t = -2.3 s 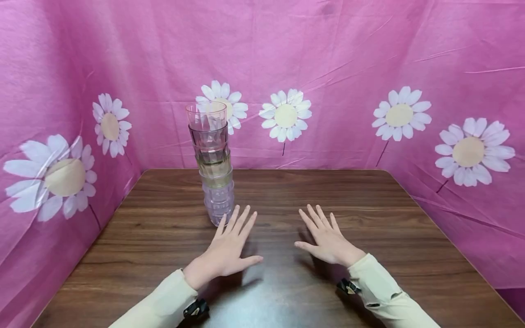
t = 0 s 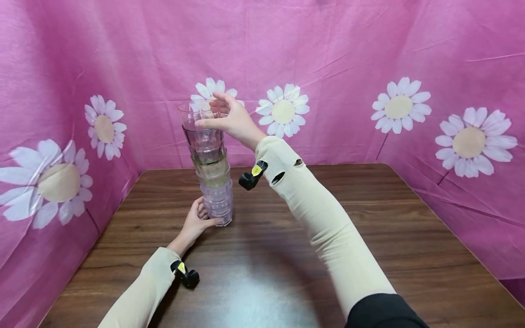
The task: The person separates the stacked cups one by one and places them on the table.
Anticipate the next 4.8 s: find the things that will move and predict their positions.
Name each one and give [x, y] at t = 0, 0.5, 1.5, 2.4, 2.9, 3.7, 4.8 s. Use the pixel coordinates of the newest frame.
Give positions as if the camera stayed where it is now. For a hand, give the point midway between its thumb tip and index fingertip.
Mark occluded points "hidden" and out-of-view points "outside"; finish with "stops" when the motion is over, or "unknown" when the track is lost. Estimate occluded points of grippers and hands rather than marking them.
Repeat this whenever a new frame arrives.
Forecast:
pink translucent cup: [201, 118] [202, 118] [232, 98] [284, 136] [300, 160] [342, 175] [371, 183]
right hand: [207, 104] [208, 105] [244, 78] [298, 126] [312, 150] [357, 166] [387, 179]

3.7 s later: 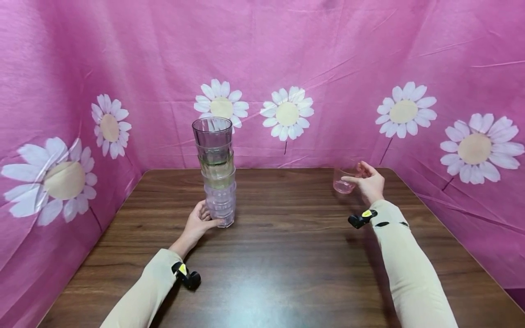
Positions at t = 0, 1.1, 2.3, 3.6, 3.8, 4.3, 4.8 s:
pink translucent cup: [346, 179] [376, 187] stops
right hand: [361, 170] [391, 183] [382, 160] [293, 139] [279, 138] [250, 131] [230, 120]

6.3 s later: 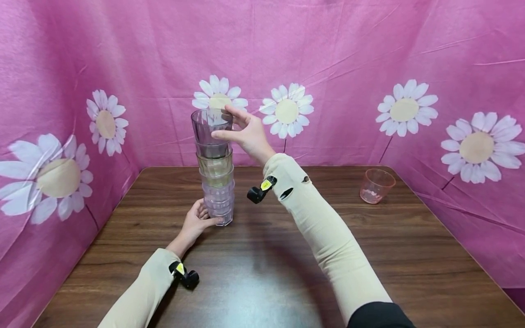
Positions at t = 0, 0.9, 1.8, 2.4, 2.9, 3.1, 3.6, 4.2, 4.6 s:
dark gray translucent cup: [212, 133] [220, 113] [263, 133] [279, 160] [298, 176] [307, 181] [328, 186] [335, 188] [334, 186]
right hand: [223, 117] [234, 99] [278, 122] [293, 151] [311, 170] [320, 175] [343, 180] [351, 182] [351, 183]

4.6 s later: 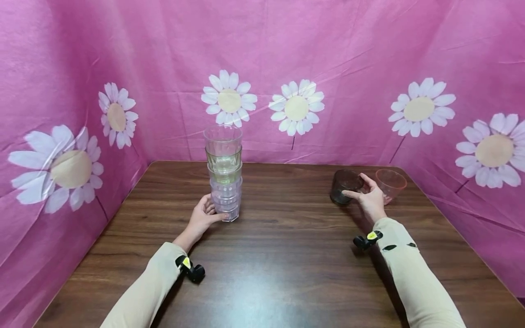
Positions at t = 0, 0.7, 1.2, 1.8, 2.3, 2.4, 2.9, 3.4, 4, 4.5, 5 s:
clear plastic cup: [224, 147] [224, 147] [224, 147] [224, 147] [224, 147] [224, 147] [223, 148] [223, 147] [224, 141] [230, 128] [254, 123]
right hand: [361, 183] [368, 163] [342, 147] [299, 143] [260, 139] [255, 138] [237, 131] [233, 133] [235, 126] [244, 116] [268, 113]

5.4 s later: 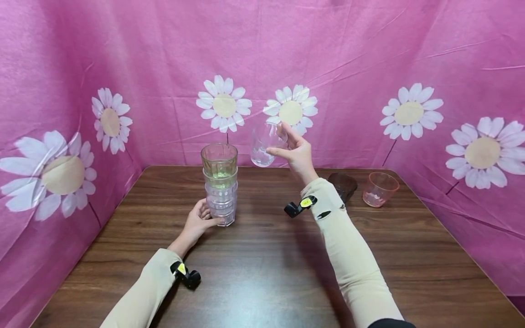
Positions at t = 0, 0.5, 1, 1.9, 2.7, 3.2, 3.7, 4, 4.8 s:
clear plastic cup: [267, 145] [280, 165] [294, 179] [299, 186] stops
right hand: [281, 135] [293, 157] [306, 171] [310, 181] [312, 171] [298, 160] [270, 151] [251, 150] [227, 159]

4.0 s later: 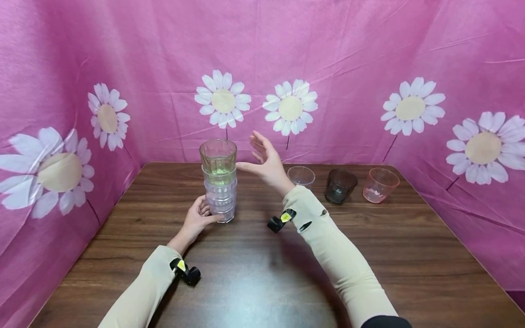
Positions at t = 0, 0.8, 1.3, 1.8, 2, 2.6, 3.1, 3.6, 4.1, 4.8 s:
green translucent cup: [218, 160] [218, 160] [219, 160] [223, 151] [227, 146] [252, 154] [270, 169] [282, 187] [301, 205] [342, 209]
right hand: [251, 147] [227, 156] [226, 155] [232, 145] [238, 140] [264, 149] [282, 165] [294, 185] [313, 202] [355, 209]

